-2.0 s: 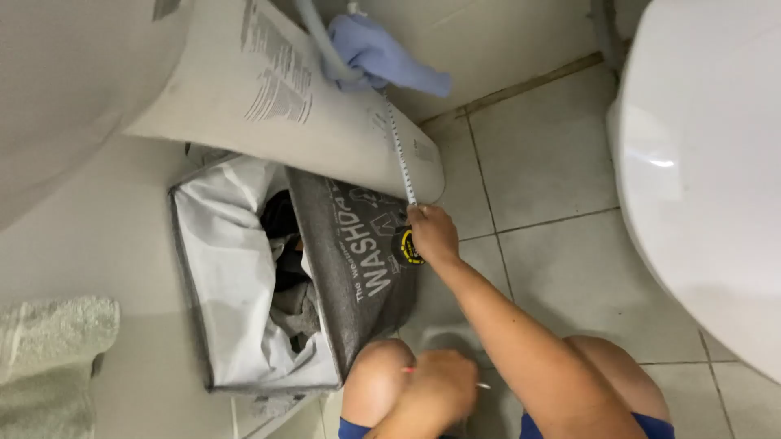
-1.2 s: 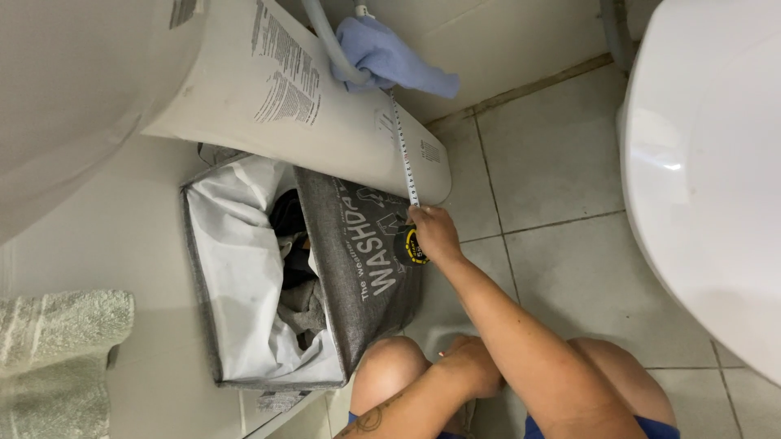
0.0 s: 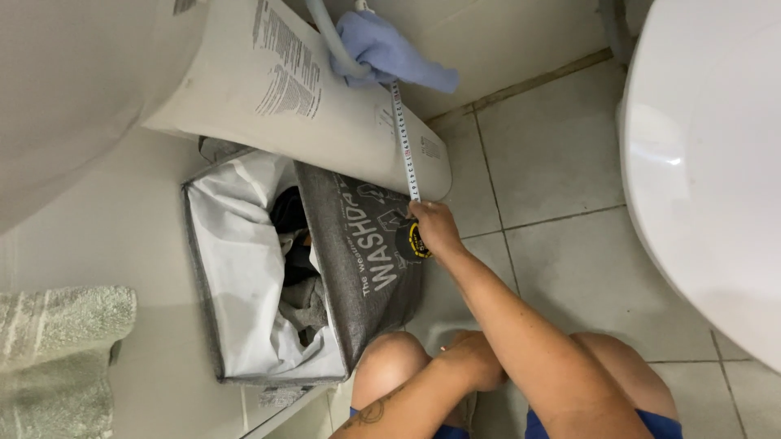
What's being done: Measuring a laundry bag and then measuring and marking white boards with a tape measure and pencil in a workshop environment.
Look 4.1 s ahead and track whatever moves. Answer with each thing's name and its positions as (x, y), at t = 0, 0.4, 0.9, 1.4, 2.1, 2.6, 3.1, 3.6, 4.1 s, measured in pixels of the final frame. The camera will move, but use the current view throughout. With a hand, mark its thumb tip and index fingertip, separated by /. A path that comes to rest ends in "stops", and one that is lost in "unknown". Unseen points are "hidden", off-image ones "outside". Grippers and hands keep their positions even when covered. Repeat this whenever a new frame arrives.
black and yellow tape measure: (415, 240) (415, 240) (413, 242) (413, 240) (416, 240) (428, 239) (483, 280) outside hidden
red and white marking pencil: hidden hidden hidden hidden hidden (439, 350) (456, 422) outside outside
left hand: (501, 366)/(505, 366) (508, 370)/(504, 374) (500, 369)/(500, 370) (498, 371)/(497, 372) (500, 365)/(502, 375) (505, 371)/(494, 370) (503, 371)/(499, 357) outside outside
right hand: (411, 204)/(411, 221) (413, 203)/(413, 221) (410, 204)/(409, 222) (409, 204)/(407, 222) (413, 204)/(413, 222) (434, 211)/(429, 221) (492, 252)/(486, 263) (552, 414)/(543, 426) outside

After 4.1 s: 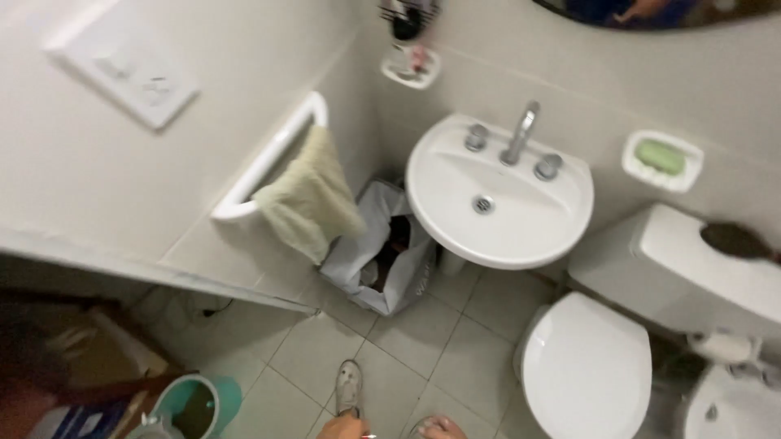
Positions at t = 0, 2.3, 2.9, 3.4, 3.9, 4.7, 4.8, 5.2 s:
red and white marking pencil: (369, 435) outside outside outside outside outside outside outside
left hand: (367, 427)/(363, 427) outside unknown

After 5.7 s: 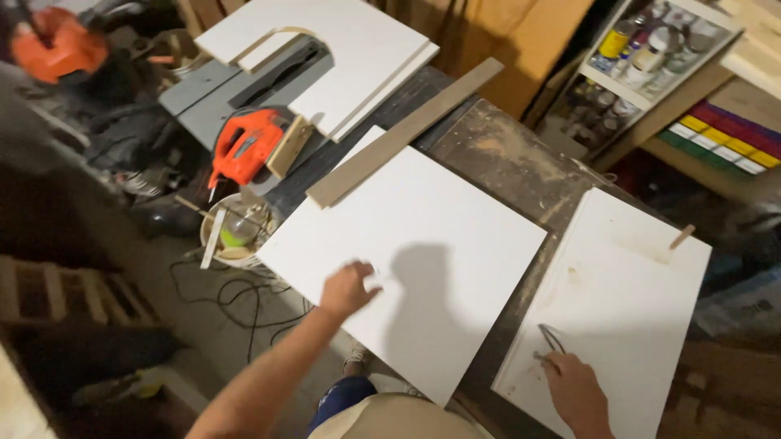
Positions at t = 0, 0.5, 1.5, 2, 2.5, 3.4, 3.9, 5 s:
black and yellow tape measure: (555, 366) (519, 371) outside (497, 433) (512, 396) (574, 360) stops
red and white marking pencil: (372, 272) (405, 218) (456, 134) (445, 122) (421, 298) (242, 295) (167, 91) (199, 64)
long wooden strip: (406, 132) (409, 129) (476, 135) (478, 123) (489, 131) stops
left hand: (380, 290)/(372, 276) (399, 161)/(375, 133) (453, 143)/(455, 125) (449, 99)/(453, 114) (424, 296)/(414, 297) (235, 298)/(244, 294) (185, 92)/(187, 96) (204, 39)/(208, 46)
right hand: (547, 361)/(543, 362) (506, 351)/(512, 357) outside/(472, 438) unknown

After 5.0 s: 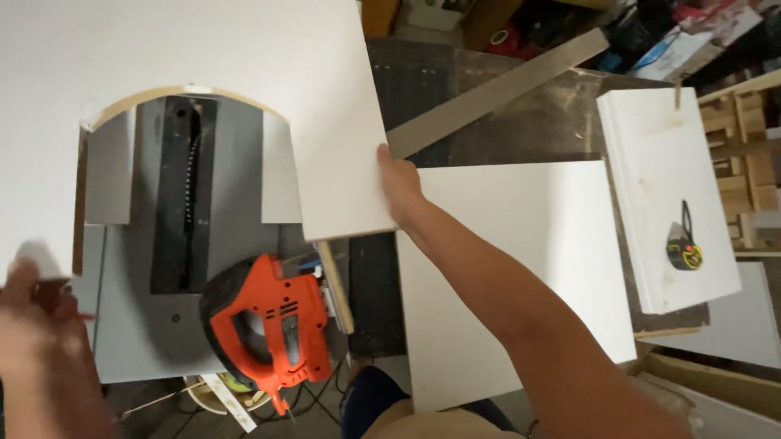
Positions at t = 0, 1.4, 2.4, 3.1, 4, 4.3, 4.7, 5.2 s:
red and white marking pencil: (71, 305) outside outside (407, 416) (408, 415) (406, 409) (410, 413) (380, 437)
white board with arched cutout: (201, 55) (572, 289) (570, 280) (544, 268) (529, 258) (526, 254) (521, 250) (518, 248)
left hand: (27, 261)/(45, 263) (468, 426)/(446, 426) (444, 430)/(397, 437) (439, 418)/(399, 397) (443, 415)/(396, 394) (440, 415)/(397, 393) (443, 419)/(404, 398) (398, 424)/(380, 420)
right hand: (384, 145)/(381, 172) (661, 321)/(646, 327) (636, 394)/(659, 332) (618, 368)/(649, 332) (618, 367)/(645, 330) (618, 366)/(647, 332) (620, 367)/(648, 332) (664, 328)/(677, 313)

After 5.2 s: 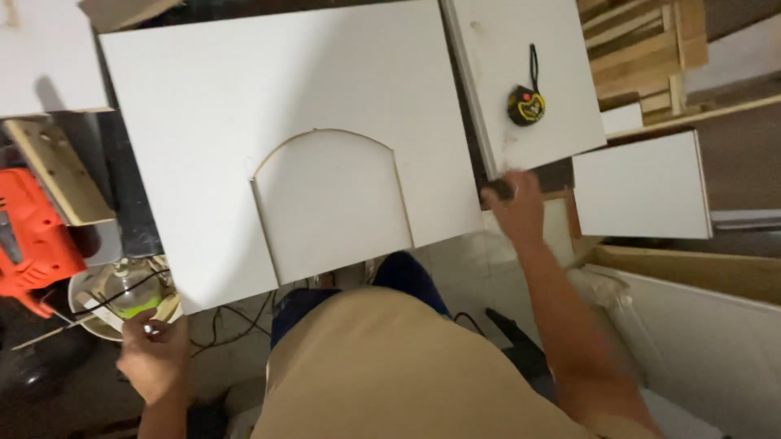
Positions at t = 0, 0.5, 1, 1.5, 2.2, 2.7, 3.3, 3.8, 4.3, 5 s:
black and yellow tape measure: (525, 106) (525, 103) (504, 251) (493, 250) (505, 209) (500, 212) (479, 244) (338, 333) (175, 315) (182, 293)
red and white marking pencil: (151, 329) (355, 300) (471, 263) (433, 277) (335, 264) (329, 259) (377, 247) (336, 291) (187, 273) (192, 254)
left hand: (179, 317)/(151, 313) (373, 288)/(370, 284) (501, 261)/(482, 256) (458, 279)/(449, 276) (362, 250)/(353, 251) (354, 247)/(348, 249) (411, 233)/(395, 230) (357, 300)/(351, 296) (201, 281)/(192, 278) (201, 260)/(194, 259)
right hand: (486, 192)/(505, 175) (511, 116)/(527, 87) (514, 285)/(487, 255) (492, 275)/(474, 249) (484, 200)/(487, 204) (480, 201)/(486, 209) (449, 228)/(458, 234) (379, 246)/(364, 256) (368, 272)/(360, 238) (358, 272)/(352, 226)

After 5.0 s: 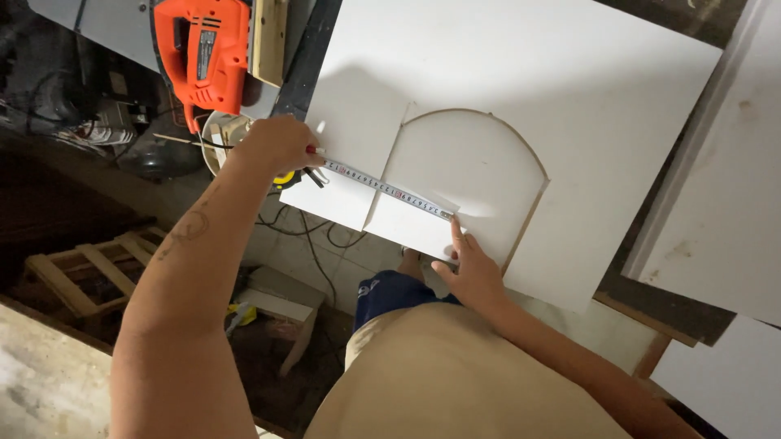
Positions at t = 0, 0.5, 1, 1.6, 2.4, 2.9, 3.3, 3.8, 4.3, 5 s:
right hand: (434, 263)/(457, 218) (539, 222)/(566, 211) (597, 220)/(634, 205) (597, 220)/(634, 205) (597, 222)/(634, 205) (599, 224)/(636, 204) (596, 221)/(634, 203) (595, 219)/(633, 203) (593, 216)/(627, 206) (623, 209)/(623, 213)

